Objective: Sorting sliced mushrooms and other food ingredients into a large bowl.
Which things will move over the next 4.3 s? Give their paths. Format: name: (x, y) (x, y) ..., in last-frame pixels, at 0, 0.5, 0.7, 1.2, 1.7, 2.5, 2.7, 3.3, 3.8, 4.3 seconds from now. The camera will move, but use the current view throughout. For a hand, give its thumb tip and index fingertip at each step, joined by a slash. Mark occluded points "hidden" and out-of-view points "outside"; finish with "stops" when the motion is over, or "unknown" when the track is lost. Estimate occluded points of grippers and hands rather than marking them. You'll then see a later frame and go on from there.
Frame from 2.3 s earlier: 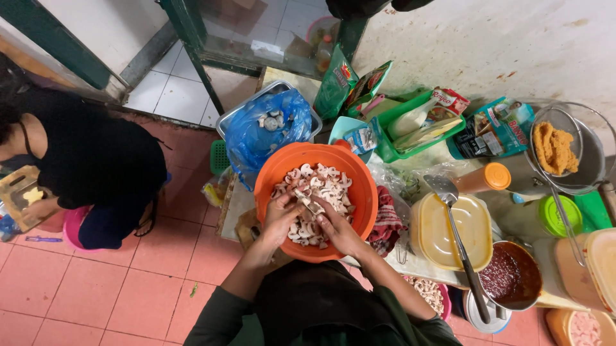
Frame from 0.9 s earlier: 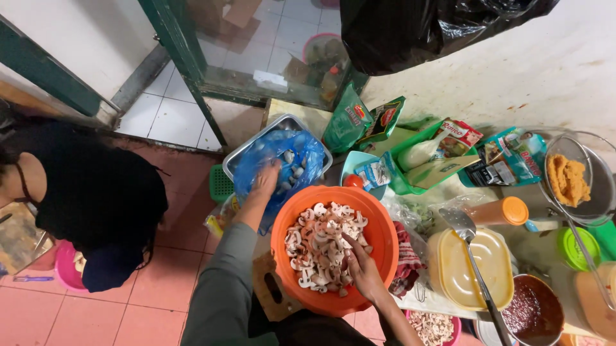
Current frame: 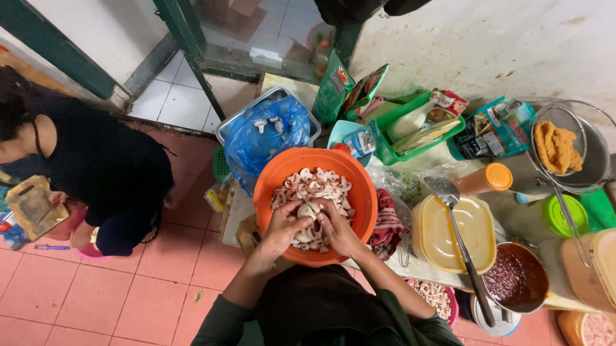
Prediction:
small kitchen knife: (313, 208) (313, 206) (319, 204) (312, 206) (309, 205) (309, 205) (320, 200) (321, 192) stops
blue plastic bag: (264, 140) (264, 140) (264, 140) (264, 140) (264, 140) (264, 140) (264, 140) (276, 132) (272, 134) (266, 137)
left hand: (314, 221)/(307, 201) (315, 214)/(309, 194) (313, 213)/(307, 194) (314, 214)/(310, 196) (312, 212)/(309, 199) (317, 217)/(315, 200) (293, 186)/(287, 167) (272, 128)/(262, 115) (262, 132)/(256, 127) (272, 156)/(260, 137)
right hand: (319, 214)/(312, 200) (320, 216)/(308, 199) (327, 211)/(316, 197) (320, 213)/(310, 198) (317, 219)/(306, 201) (315, 215)/(305, 199) (327, 208)/(320, 194) (327, 200)/(324, 191) (321, 193)/(318, 185) (326, 197)/(319, 186)

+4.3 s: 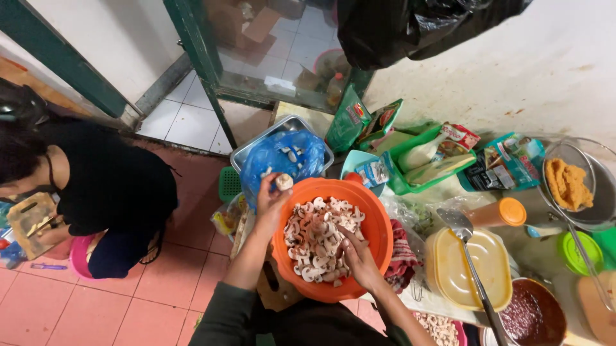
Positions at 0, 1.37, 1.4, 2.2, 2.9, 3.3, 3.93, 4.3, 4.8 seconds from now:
small kitchen knife: (339, 234) (326, 254) (326, 253) (325, 248) (339, 237) (332, 227) (331, 247) (339, 247) (338, 248)
white mushroom: (284, 182) (318, 246) (318, 246) (320, 246) hidden hidden hidden hidden hidden
white mushroom: hidden hidden hidden hidden hidden (299, 200) (324, 244) stops
left hand: (291, 195)/(280, 174) (323, 255)/(319, 240) (324, 256)/(320, 241) (323, 255)/(321, 241) (269, 174)/(269, 172) (303, 209)/(297, 192) (324, 251)/(320, 239) (326, 245)/(321, 231) (328, 253)/(322, 237)
right hand: (345, 241)/(337, 228) (335, 268)/(325, 249) (334, 267)/(324, 249) (330, 260)/(321, 242) (344, 243)/(338, 229) (336, 234)/(331, 211) (332, 259)/(324, 241) (341, 260)/(335, 237) (341, 256)/(333, 240)

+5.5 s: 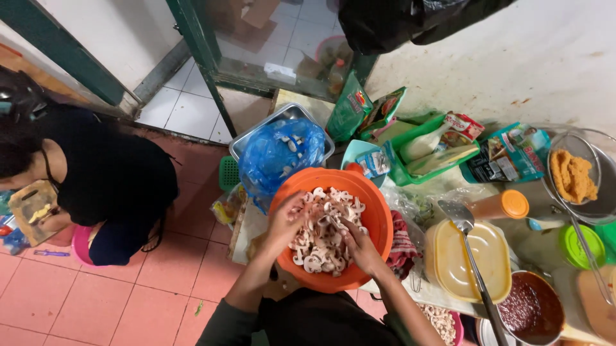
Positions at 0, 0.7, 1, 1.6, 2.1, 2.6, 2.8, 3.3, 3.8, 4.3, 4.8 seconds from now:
small kitchen knife: (339, 226) (344, 221) (343, 218) (331, 220) (346, 233) (346, 229) (337, 229) (337, 226) (335, 216) (345, 220) (342, 212)
white mushroom: hidden hidden (284, 168) (319, 218) (328, 227) (326, 225) (327, 225) (325, 221) (323, 206) hidden hidden
left hand: (309, 216)/(304, 192) (296, 168)/(296, 168) (285, 176)/(285, 164) (327, 230)/(322, 207) (335, 238)/(331, 217) (332, 234)/(326, 214) (333, 233)/(330, 215) (329, 227)/(326, 209) (321, 222)/(321, 195) (301, 158)/(300, 150) (289, 157)/(282, 142)
right hand: (343, 235)/(338, 222) (348, 226)/(344, 216) (347, 224)/(342, 213) (339, 237)/(332, 216) (349, 249)/(344, 226) (349, 241)/(343, 222) (343, 242)/(334, 224) (344, 241)/(335, 222) (348, 229)/(341, 214) (350, 229)/(347, 216) (348, 221)/(344, 207)

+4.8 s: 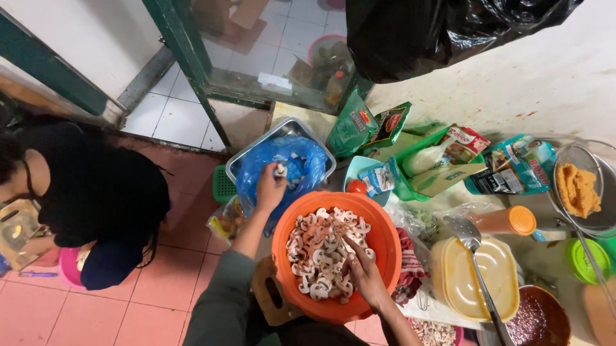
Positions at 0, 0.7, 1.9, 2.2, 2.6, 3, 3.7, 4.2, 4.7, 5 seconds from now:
small kitchen knife: (345, 244) (336, 267) (333, 265) (348, 250) (343, 253) (341, 243) (347, 245) (335, 261) (341, 265) (336, 267)
white mushroom: (280, 171) (327, 260) (327, 261) hidden hidden hidden hidden hidden hidden hidden
white mushroom: hidden hidden hidden hidden hidden hidden (268, 183) (321, 251) (325, 253) (326, 261)
left hand: (285, 180)/(278, 166) (328, 269)/(322, 257) (335, 271)/(328, 261) (298, 228)/(294, 205) (286, 167)/(284, 168) (271, 179)/(271, 167) (271, 184)/(267, 173) (327, 261)/(322, 242) (331, 263)/(325, 242) (334, 270)/(331, 254)
right hand: (351, 255)/(345, 237) (340, 280)/(331, 257) (340, 279)/(331, 259) (352, 260)/(345, 243) (350, 261)/(346, 250) (346, 250)/(340, 237) (356, 258)/(349, 239) (343, 278)/(332, 254) (348, 284)/(338, 259) (344, 277)/(335, 260)

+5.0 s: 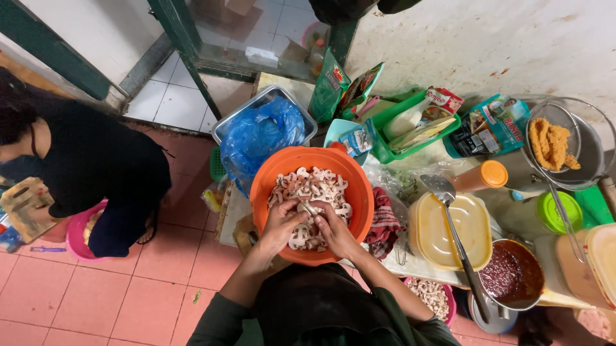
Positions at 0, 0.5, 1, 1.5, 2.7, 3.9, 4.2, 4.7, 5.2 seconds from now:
small kitchen knife: (310, 209) (307, 206) (306, 205) (308, 209) (319, 171) (315, 196) (310, 198) (325, 197) (321, 190)
white mushroom: hidden hidden hidden hidden (278, 160) (302, 193) (306, 198) hidden hidden
left hand: (310, 215)/(308, 201) (307, 212)/(301, 192) (309, 211)/(303, 192) (269, 168)/(265, 153) (282, 166)/(278, 154) (302, 200)/(299, 182) (311, 208)/(309, 193) (265, 130)/(265, 123) (273, 148)/(273, 113)
right hand: (317, 217)/(309, 203) (316, 221)/(307, 203) (317, 217)/(307, 200) (316, 223)/(306, 204) (325, 184)/(318, 166) (318, 211)/(312, 191) (317, 209)/(310, 193) (331, 203)/(326, 194) (327, 196)/(325, 196)

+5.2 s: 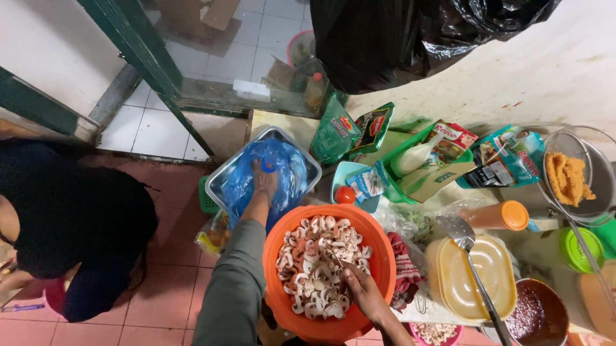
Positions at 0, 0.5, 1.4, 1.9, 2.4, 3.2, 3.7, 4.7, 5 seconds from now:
small kitchen knife: (338, 261) (337, 265) (332, 259) (338, 275) (334, 276) (330, 273) (328, 291) (330, 285) (330, 284)
blue plastic bag: (266, 178) (256, 181) (260, 179) (267, 199) stops
white mushroom: hidden hidden hidden (244, 200) (320, 278) (326, 296) (317, 288) (322, 286) (320, 281)
left hand: (274, 196)/(271, 159) (268, 175)/(265, 173) (265, 171)/(264, 162) (237, 193)/(241, 189) (327, 282)/(318, 259) (331, 306)/(325, 277) (328, 299)/(319, 274) (331, 296)/(321, 271) (321, 290)/(312, 266)
right hand: (347, 272)/(341, 265) (345, 272)/(339, 265) (343, 271)/(338, 262) (347, 284)/(338, 271) (346, 300)/(337, 274) (350, 293)/(336, 279) (338, 311)/(327, 286) (340, 292)/(326, 278) (341, 303)/(330, 279)

